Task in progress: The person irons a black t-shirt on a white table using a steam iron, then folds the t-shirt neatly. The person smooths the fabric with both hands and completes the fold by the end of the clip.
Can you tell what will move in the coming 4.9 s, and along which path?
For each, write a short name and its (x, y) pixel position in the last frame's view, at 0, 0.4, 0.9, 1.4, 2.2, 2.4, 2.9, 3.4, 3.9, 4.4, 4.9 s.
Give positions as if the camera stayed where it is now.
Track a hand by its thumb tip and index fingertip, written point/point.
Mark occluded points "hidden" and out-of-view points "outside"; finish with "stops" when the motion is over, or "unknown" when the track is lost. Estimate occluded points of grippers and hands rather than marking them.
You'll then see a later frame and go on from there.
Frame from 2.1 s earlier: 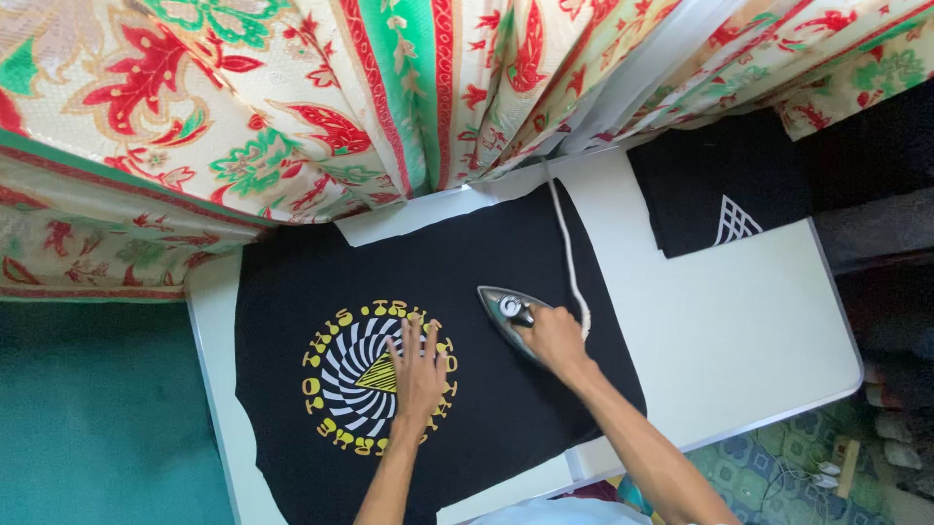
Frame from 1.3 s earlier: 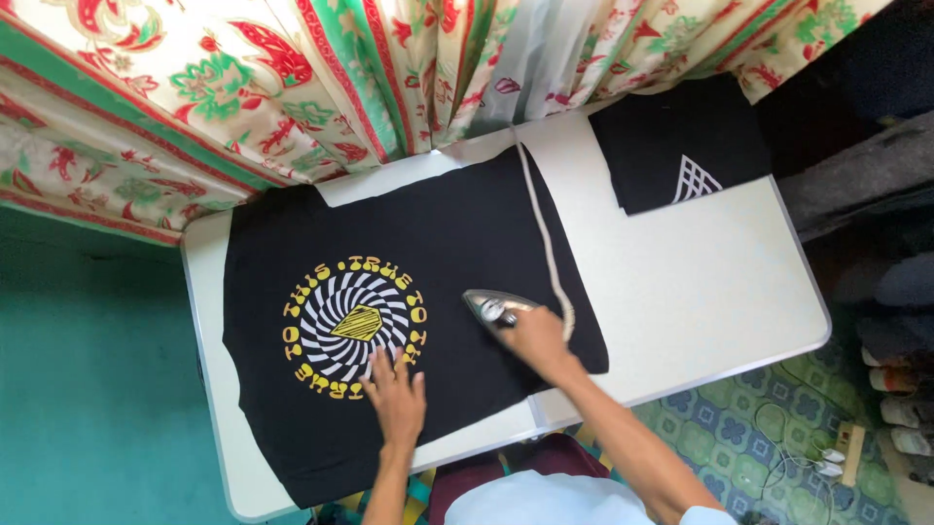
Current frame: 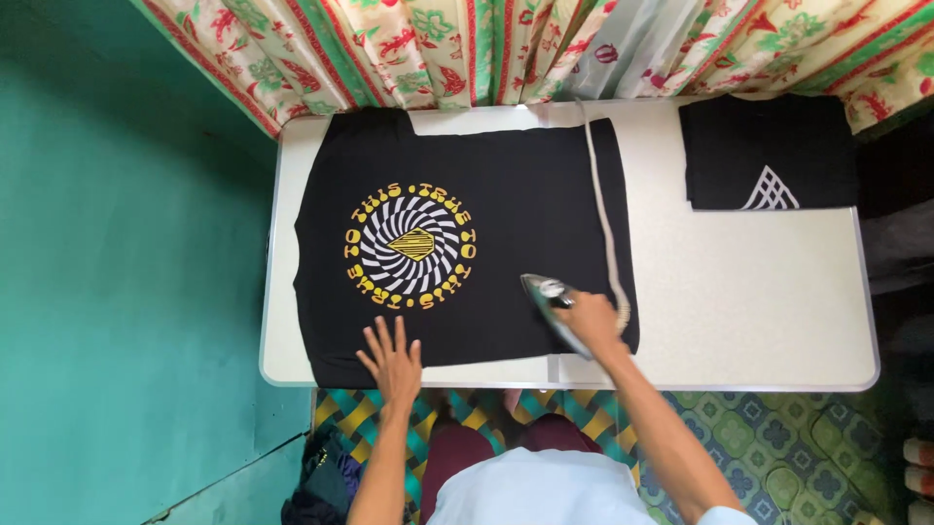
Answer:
steam iron with black handle: (558, 311) (613, 290) (416, 323) (356, 338) (421, 323) (394, 321) (394, 312) (406, 309) (425, 303) (480, 295) (457, 306)
left hand: (417, 343)/(398, 317) (353, 360)/(329, 341) (291, 369)/(269, 349) (295, 325)/(299, 297) (319, 316)/(308, 288) (316, 315)/(305, 290) (343, 364)/(321, 314) (323, 318)/(316, 289) (347, 314)/(323, 283) (352, 308)/(327, 282) (347, 292)/(333, 263)
right hand: (553, 312)/(565, 305) (606, 282)/(624, 284) (410, 327)/(423, 314) (351, 348)/(367, 335) (416, 319)/(434, 319) (382, 321)/(400, 320) (384, 319)/(399, 311) (401, 313)/(414, 306) (409, 304)/(430, 301) (472, 296)/(495, 296) (448, 305)/(469, 302)

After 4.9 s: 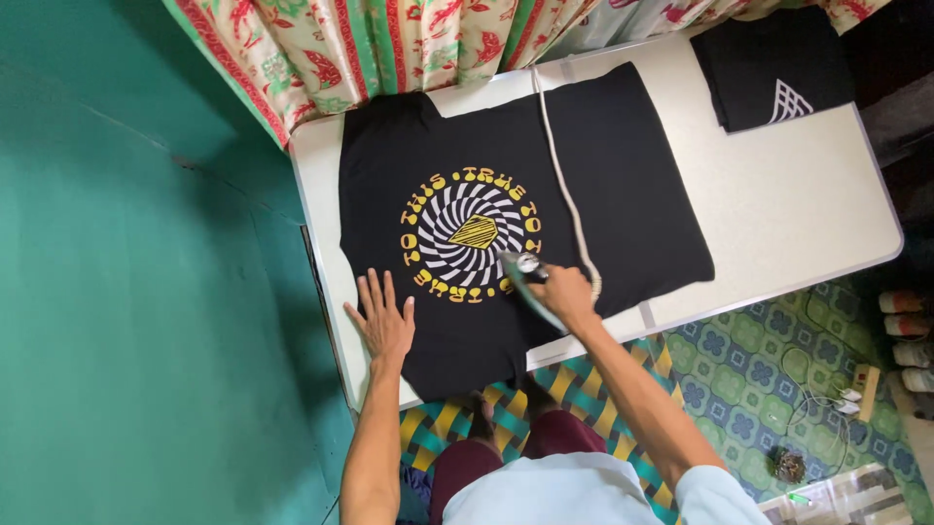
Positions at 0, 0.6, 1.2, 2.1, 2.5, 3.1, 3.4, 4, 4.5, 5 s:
steam iron with black handle: (533, 286) (604, 257) (660, 254) (671, 215) (666, 211) (606, 229) (576, 217) (443, 250) (577, 210) (512, 247)
left hand: (411, 300)/(387, 273) (442, 287)/(418, 261) (424, 313)/(390, 299) (457, 310)/(432, 291) (432, 310)/(400, 295) (433, 306)/(409, 283) (402, 301)/(391, 278) (407, 256)/(383, 233) (411, 254)/(382, 232) (460, 261)/(441, 232)
right hand: (526, 286)/(541, 279) (603, 264)/(617, 261) (654, 247)/(670, 247) (664, 206)/(681, 211) (660, 205)/(674, 206) (604, 225)/(618, 224) (576, 221)/(588, 216) (446, 264)/(454, 255) (574, 200)/(592, 202) (514, 258)/(520, 253)

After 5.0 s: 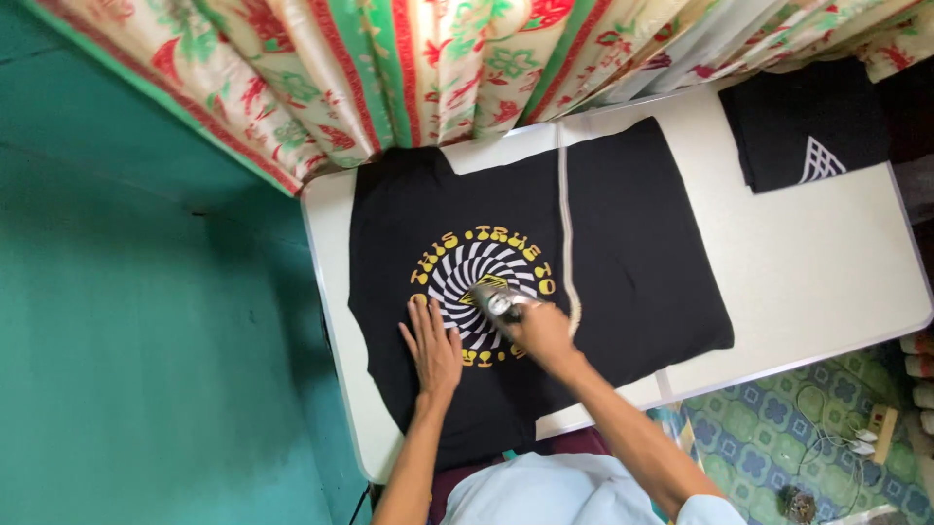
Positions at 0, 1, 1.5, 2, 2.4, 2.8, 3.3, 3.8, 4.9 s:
steam iron with black handle: (509, 314) (623, 299) (681, 288) (622, 273) (669, 231) (638, 251) (657, 231) (463, 284) (477, 234)
left hand: (454, 329)/(435, 299) (497, 337)/(472, 311) (437, 354)/(410, 332) (507, 311)/(485, 289) (475, 326)/(455, 304) (489, 314)/(465, 292) (436, 348)/(411, 327) (373, 311)/(358, 288) (369, 292)/(353, 269)
right hand: (510, 326)/(517, 318) (616, 299)/(629, 291) (676, 281)/(692, 286) (621, 272)/(629, 270) (668, 223)/(683, 226) (637, 250)/(647, 247) (650, 223)/(668, 224) (459, 294)/(471, 275) (469, 245)/(482, 233)

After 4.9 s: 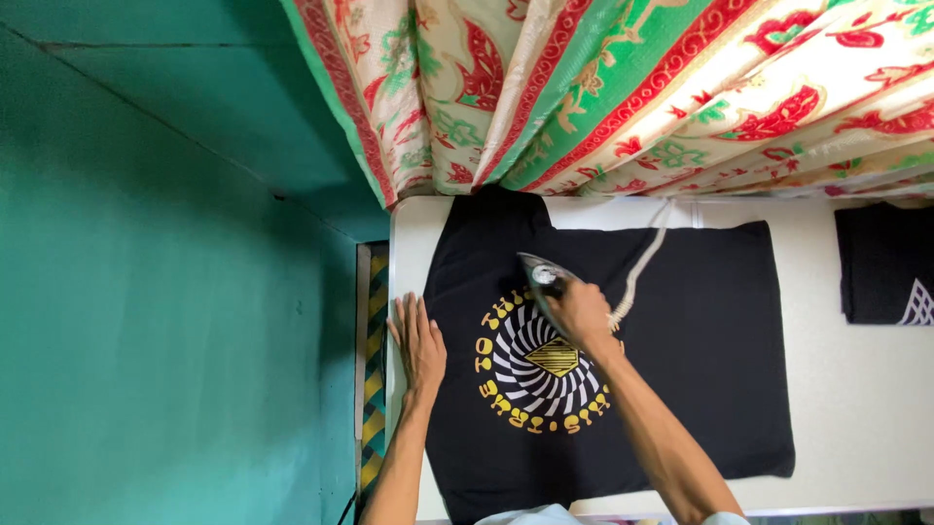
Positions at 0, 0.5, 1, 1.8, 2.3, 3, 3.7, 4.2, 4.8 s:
steam iron with black handle: (553, 292) (509, 295) (545, 291) (659, 297) (530, 344) (707, 325) (623, 307) (727, 289) (671, 266)
left hand: (431, 321)/(422, 295) (444, 294)/(432, 259) (442, 282)/(445, 257) (479, 281)/(463, 245) (492, 331)/(489, 298) (464, 351)/(451, 318) (579, 321)/(570, 289) (528, 299)/(521, 271) (565, 255)/(562, 225)
right hand: (543, 301)/(556, 291) (507, 306)/(519, 295) (540, 296)/(553, 287) (654, 285)/(676, 294) (523, 359)/(535, 350) (704, 315)/(721, 322) (619, 313)/(622, 304) (720, 284)/(733, 283) (668, 271)/(677, 270)

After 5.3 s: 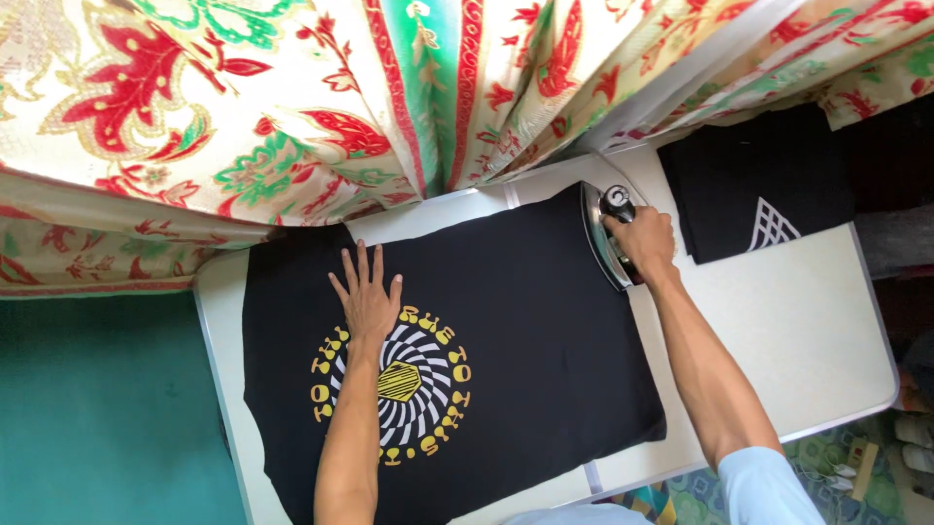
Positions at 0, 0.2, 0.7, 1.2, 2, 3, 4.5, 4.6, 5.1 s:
steam iron with black handle: (611, 230) (570, 253) (537, 310) (555, 318) (616, 335) (599, 248) (609, 368) (618, 368) (450, 459)
left hand: (399, 277)/(379, 246) (407, 290)/(392, 260) (413, 362)/(398, 334) (415, 384)/(397, 357) (357, 453)/(322, 436) (467, 342)/(453, 311) (335, 493)/(302, 478) (317, 509)/(280, 498) (399, 501)/(376, 473)
right hand: (608, 217)/(628, 222) (567, 257)/(583, 252) (532, 316)/(549, 311) (553, 325)/(565, 316) (607, 329)/(622, 323) (593, 237)/(612, 239) (599, 358)/(626, 360) (606, 355)/(632, 356) (452, 470)/(458, 449)

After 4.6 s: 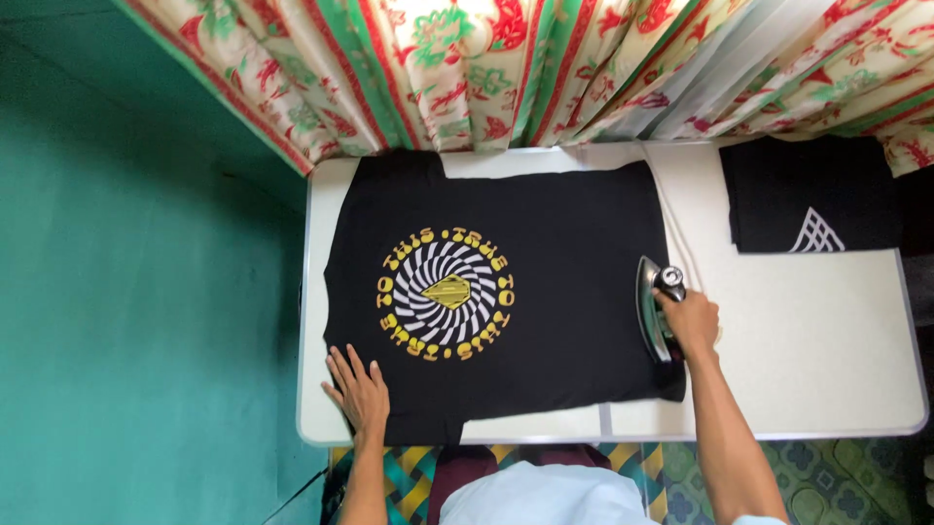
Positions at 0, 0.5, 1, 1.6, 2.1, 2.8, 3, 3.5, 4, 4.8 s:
steam iron with black handle: (661, 306) (493, 353) (592, 342) (437, 273) (416, 241) (531, 218) (529, 220) (647, 194) (609, 254) (707, 247)
left hand: (373, 364)/(347, 344) (443, 376)/(429, 347) (384, 393)/(362, 367) (346, 286)/(343, 259) (361, 248)/(351, 221) (392, 231)/(380, 200) (417, 226)/(406, 198) (388, 221)/(371, 192) (483, 270)/(476, 240) (456, 301)/(440, 274)
right hand: (654, 289)/(676, 301) (494, 360)/(501, 348) (589, 332)/(605, 336) (429, 278)/(442, 271) (417, 254)/(427, 247) (527, 215)/(545, 215) (524, 213)/(543, 216) (645, 178)/(665, 191) (607, 256)/(622, 255) (708, 237)/(717, 256)

